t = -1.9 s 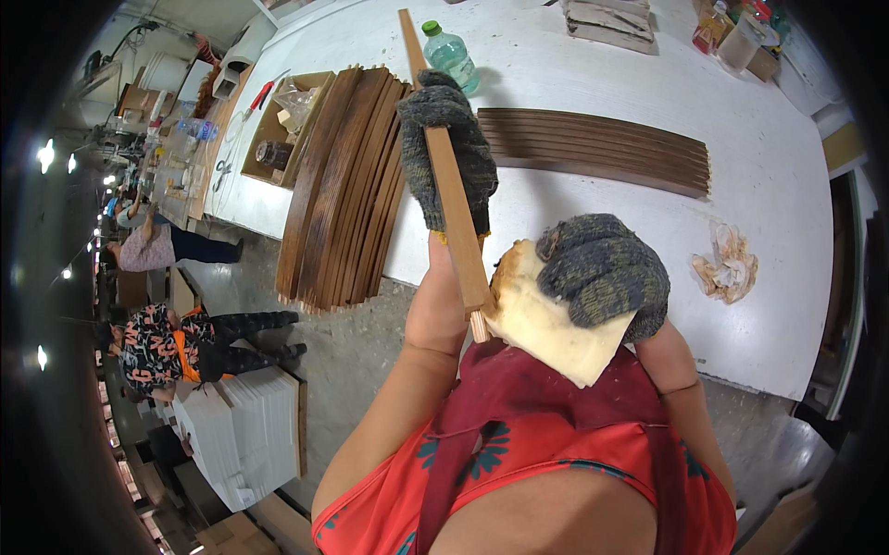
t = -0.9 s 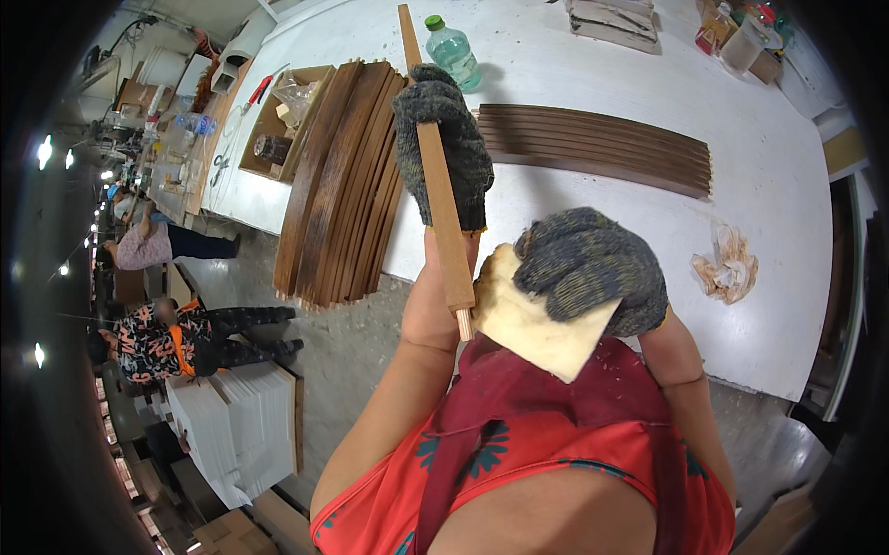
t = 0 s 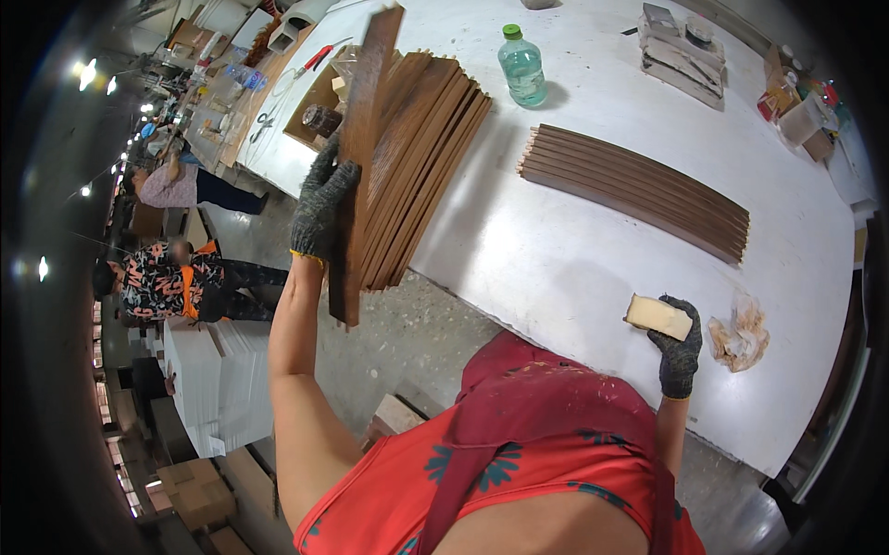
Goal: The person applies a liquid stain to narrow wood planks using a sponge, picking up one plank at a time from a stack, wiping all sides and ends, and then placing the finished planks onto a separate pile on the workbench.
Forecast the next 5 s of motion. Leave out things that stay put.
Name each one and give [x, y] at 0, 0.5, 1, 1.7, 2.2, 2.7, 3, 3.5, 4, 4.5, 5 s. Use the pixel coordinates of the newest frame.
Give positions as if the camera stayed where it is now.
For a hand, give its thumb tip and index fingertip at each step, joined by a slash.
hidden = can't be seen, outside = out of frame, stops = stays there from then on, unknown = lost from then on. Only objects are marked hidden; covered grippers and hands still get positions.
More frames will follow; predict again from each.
yellow stained sponge: [657, 318] [647, 314] [651, 314] [731, 269] [740, 278] [792, 311] [790, 238] [748, 199] [745, 219] [755, 163] [747, 182]
brown wood plank with dowels: [635, 210] [635, 210] [635, 210] [635, 210] [628, 208] [659, 200] [633, 133] [598, 135] [597, 145] [585, 144] [512, 94]
left hand: [360, 166]/[350, 140] [392, 182]/[369, 140] [382, 180]/[350, 140] [623, 232]/[631, 198] [649, 242]/[668, 213] [700, 216]/[729, 183] [638, 167]/[640, 109] [610, 168]/[601, 110] [613, 177]/[612, 127] [613, 213]/[594, 112] [556, 142]/[517, 70]
right hand: [647, 331]/[672, 303] [635, 331]/[659, 299] [643, 330]/[667, 297] [732, 286]/[726, 269] [746, 285]/[740, 268] [795, 299]/[799, 266] [754, 254]/[829, 257] [706, 193]/[780, 179] [703, 235]/[801, 207] [746, 181]/[789, 157] [742, 201]/[779, 175]

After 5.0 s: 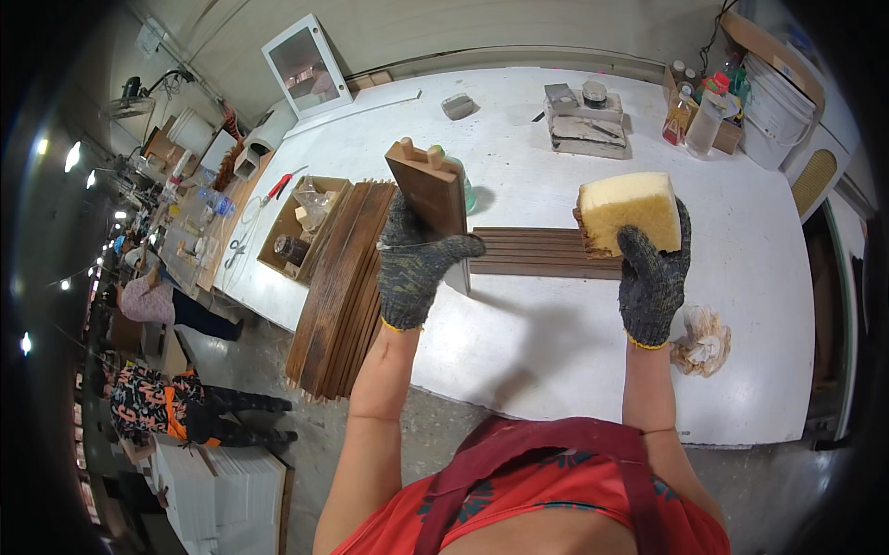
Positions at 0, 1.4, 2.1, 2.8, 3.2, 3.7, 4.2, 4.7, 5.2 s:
yellow stained sponge: [628, 214] [566, 175] [590, 245] [646, 196] [592, 131] [495, 364] [599, 212] [548, 144] [481, 401]
brown wood plank with dowels: [438, 211] [467, 228] [391, 257] [484, 234] [506, 251] [458, 228] [468, 242] [499, 282] [444, 243]
left hand: [473, 241]/[436, 192] [489, 254]/[471, 209] [400, 250]/[406, 209] [463, 260]/[466, 255] [484, 283]/[486, 280] [450, 236]/[443, 212] [455, 244]/[484, 257] [501, 282]/[518, 296] [442, 217]/[464, 220]
right hand: [625, 231]/[657, 193] [541, 199]/[604, 150] [590, 260]/[610, 225] [633, 233]/[676, 199] [574, 152]/[613, 106] [508, 371]/[492, 351] [593, 240]/[629, 185] [540, 174]/[560, 117] [492, 412]/[474, 380]

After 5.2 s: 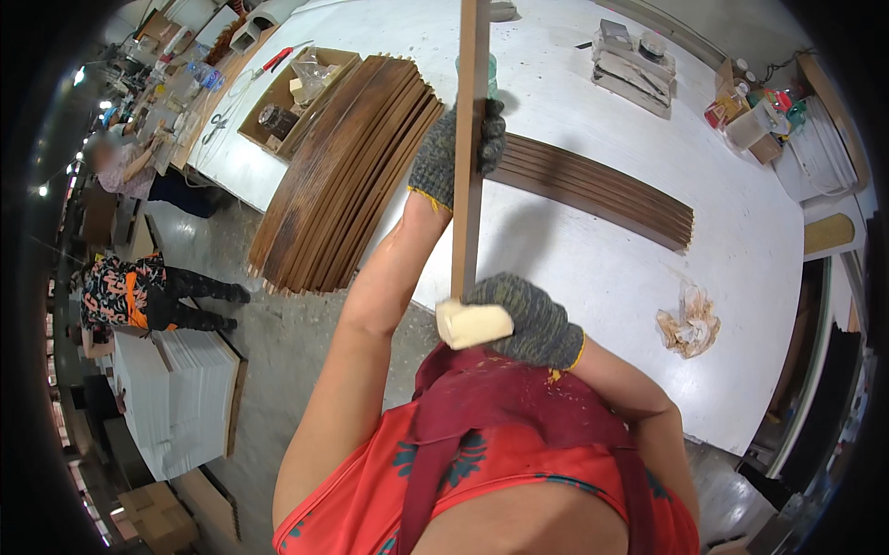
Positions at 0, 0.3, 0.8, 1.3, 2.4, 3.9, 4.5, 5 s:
yellow stained sponge: [472, 323] [523, 312] [586, 274] [600, 318] [582, 301] [583, 312] [504, 334] [611, 306]
brown wood plank with dowels: [469, 132] [444, 143] [500, 152] [504, 176] [497, 169] [469, 160] [479, 161] [336, 135]
left hand: [474, 103]/[498, 114] [446, 84]/[466, 89] [504, 119]/[504, 90] [500, 123]/[508, 106] [485, 108]/[496, 94] [427, 100]/[449, 86] [437, 103]/[460, 91] [330, 129]/[339, 118]
right hand: [481, 338]/[470, 297] [525, 335]/[526, 283] [545, 285]/[544, 256] [585, 331]/[616, 289] [596, 323]/[586, 298] [586, 326]/[600, 305] [522, 333]/[511, 319] [605, 318]/[624, 291]

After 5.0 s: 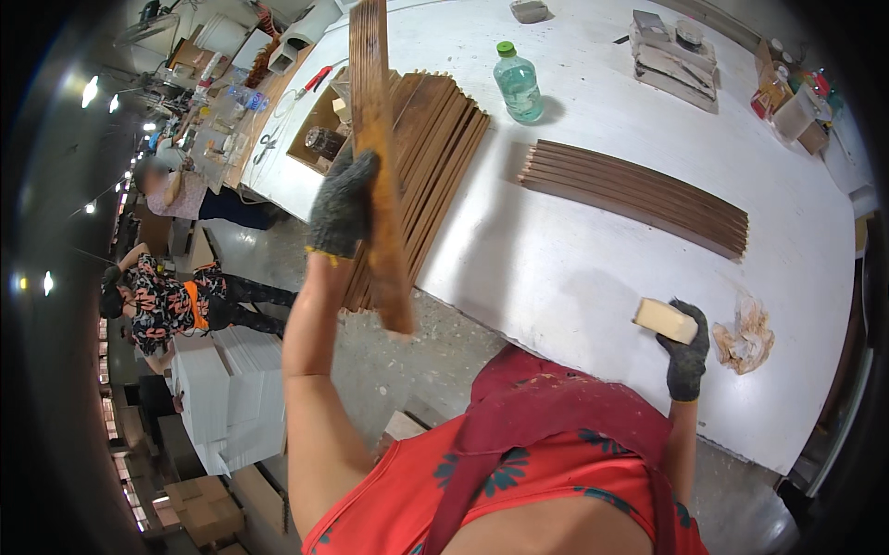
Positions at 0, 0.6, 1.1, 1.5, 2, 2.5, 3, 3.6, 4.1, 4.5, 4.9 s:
yellow stained sponge: [665, 321] [672, 326] [672, 328] [691, 336] [683, 339] [675, 335] [682, 334] [782, 274] [771, 250] [786, 205] [764, 223]
brown wood plank with dowels: [376, 166] [355, 165] [365, 160] [352, 172] stops
brown wood plank with dowels: [635, 212] [635, 212] [635, 212] [635, 212] [656, 223] [658, 222] [665, 240] [652, 194] [632, 199] [611, 181] [614, 188]
left hand: [371, 159]/[381, 144] [353, 172]/[347, 155] [373, 175]/[353, 142] [600, 229]/[613, 185] [612, 237]/[639, 214] [618, 228]/[643, 216] [656, 247]/[671, 234] [595, 232]/[611, 193] [577, 230]/[588, 202] [566, 231]/[578, 198] [563, 230]/[572, 195]
right hand: [659, 333]/[679, 305] [668, 339]/[687, 315] [668, 342]/[686, 318] [689, 348]/[692, 325] [667, 342]/[680, 324] [661, 340]/[675, 321] [684, 343]/[687, 320] [769, 290]/[801, 277] [749, 252]/[802, 249] [785, 221]/[797, 193] [757, 249]/[784, 207]

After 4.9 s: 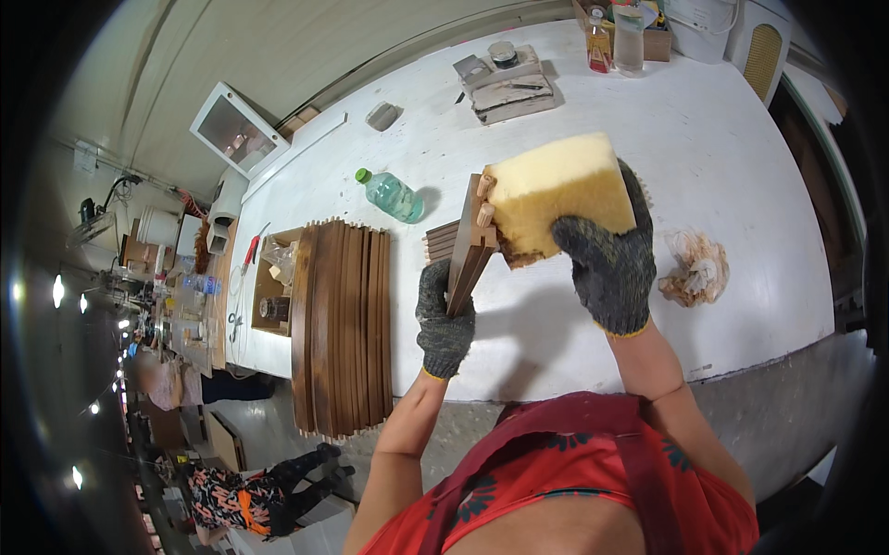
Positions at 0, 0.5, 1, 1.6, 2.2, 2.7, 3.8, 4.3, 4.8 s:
yellow stained sponge: [558, 197] [571, 281] [599, 235] [548, 220] [580, 190] [515, 313] [573, 245] [531, 125] [536, 270]
brown wood plank with dowels: [471, 247] [476, 252] [455, 248] [472, 245] [481, 243] [458, 234] [500, 265] [522, 255] [472, 242]
left hand: [461, 299]/[450, 270] [470, 295]/[446, 266] [467, 288]/[439, 268] [462, 289]/[446, 254] [469, 286]/[452, 252] [456, 293]/[440, 262] [509, 278]/[499, 256] [545, 305]/[541, 288] [487, 278]/[485, 263]
right hand: [552, 227]/[582, 161] [564, 327]/[597, 221] [604, 265]/[623, 199] [541, 252]/[569, 184] [588, 216]/[596, 169] [522, 345]/[542, 242] [595, 249]/[563, 234] [526, 158]/[554, 98] [543, 291]/[540, 247]

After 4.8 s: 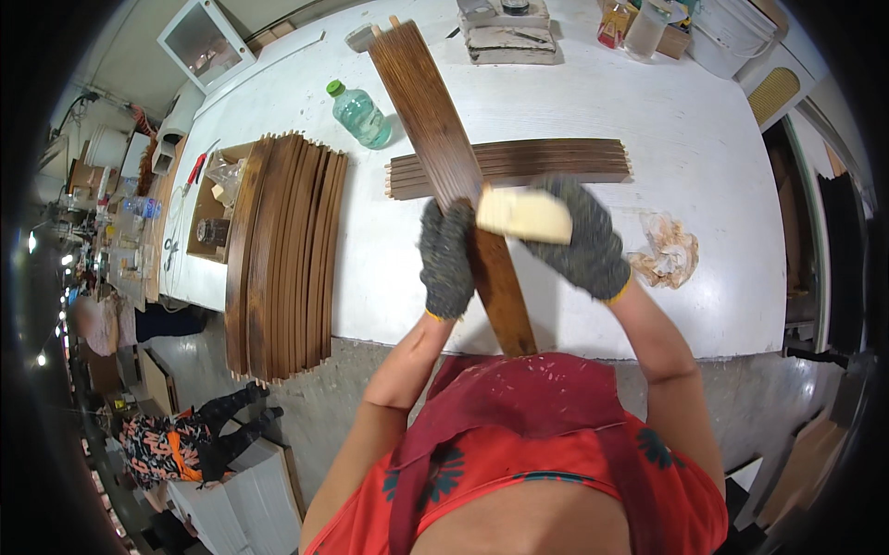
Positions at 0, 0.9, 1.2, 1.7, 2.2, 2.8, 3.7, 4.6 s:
yellow stained sponge: [524, 215] outside [520, 37] [510, 327] [546, 267] [525, 312] [519, 304] [532, 304]
brown wood plank with dowels: [451, 173] [481, 174] [476, 181] [395, 167] [426, 162] [455, 172] [442, 175] [440, 192]
left hand: [463, 216]/[461, 199] [464, 194]/[495, 201] [463, 194]/[495, 202] [355, 132]/[385, 126] [413, 129]/[409, 108] [462, 154]/[449, 125] [441, 153]/[442, 139] [408, 155]/[434, 139]
right hand: [526, 239]/[534, 191] [583, 34]/outside [513, 74]/[535, 21] [515, 342]/[509, 303] [566, 272]/[529, 256] [550, 325]/[557, 290] [539, 321]/[530, 299] [545, 310]/[537, 278]

